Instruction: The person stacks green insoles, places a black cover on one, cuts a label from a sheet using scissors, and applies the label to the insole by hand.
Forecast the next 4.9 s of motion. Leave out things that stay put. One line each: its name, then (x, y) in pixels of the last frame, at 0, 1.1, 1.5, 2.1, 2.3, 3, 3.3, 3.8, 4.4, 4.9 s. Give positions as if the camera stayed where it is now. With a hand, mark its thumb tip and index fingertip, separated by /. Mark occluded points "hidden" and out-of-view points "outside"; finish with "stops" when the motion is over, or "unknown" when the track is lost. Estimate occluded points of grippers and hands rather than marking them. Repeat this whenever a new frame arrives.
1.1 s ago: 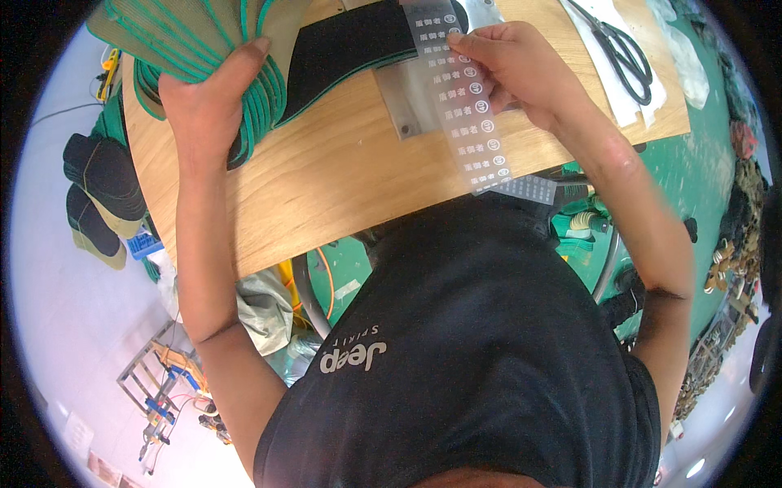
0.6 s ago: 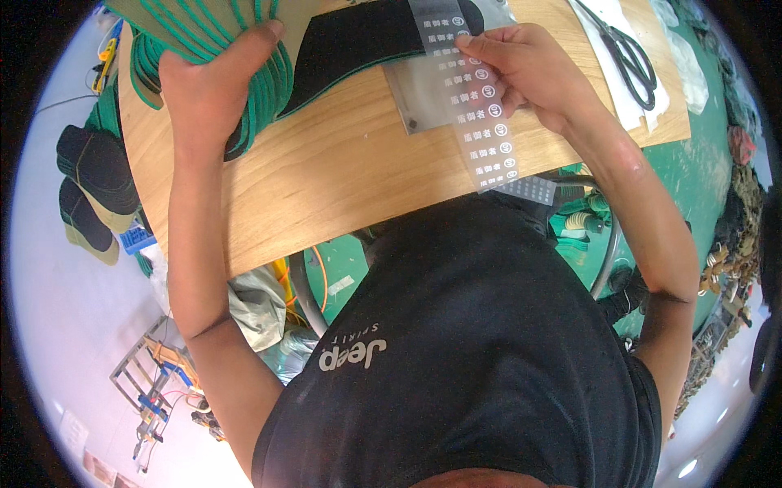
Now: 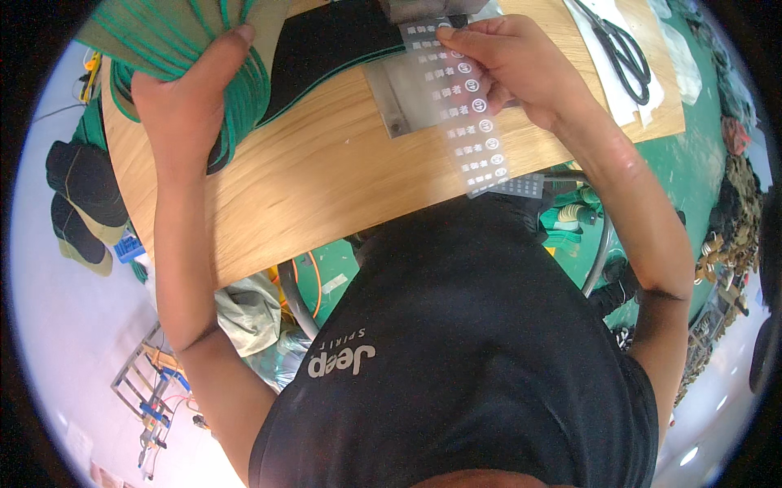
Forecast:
stack of black-topped green insoles: (226, 61) (245, 51) (311, 37) (245, 51) (197, 60) (214, 62) (213, 61) (216, 61) (266, 75) (228, 92)
translucent strip of printed labels: (462, 104) (455, 103) (450, 108) (475, 105) (446, 100) (455, 96) (454, 97) (452, 110) (530, 63) (569, 67)
left hand: (242, 29)/(227, 27) (272, 24)/(251, 18) (342, 55)/outside (264, 35)/(242, 20) (222, 30)/(208, 23) (245, 45)/(220, 28) (249, 34)/(227, 33) (246, 39)/(224, 37) (237, 84)/(227, 2) (224, 151)/(154, 92)
right hand: (443, 35)/(451, 65) (441, 41)/(447, 64) (448, 45)/(449, 68) (469, 32)/(464, 53) (438, 40)/(447, 69) (446, 37)/(453, 63) (445, 36)/(452, 62) (439, 38)/(450, 68) outside (280, 201)/(176, 180)

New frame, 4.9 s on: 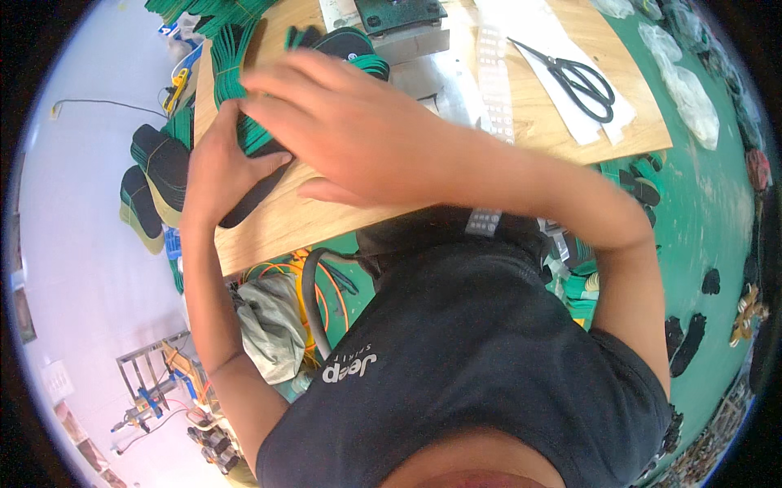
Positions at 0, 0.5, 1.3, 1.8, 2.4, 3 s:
stack of black-topped green insoles: (293, 116) (309, 193) (607, 23) (599, 45) stops
bundle of tan and green insoles: (230, 61) (230, 61) (237, 63) (219, 80) (285, 142) (273, 139)
left hand: (284, 154)/(249, 107) (314, 451)/outside (241, 38)/(208, 47) (216, 77)/(189, 77) (255, 163)/(280, 135) (244, 147)/(248, 119)
right hand: (308, 168)/(266, 128) (340, 206)/(321, 163) (616, 14)/(619, 13) (509, 106)/(503, 83) (330, 169)/(301, 135) (423, 317)/(421, 313)

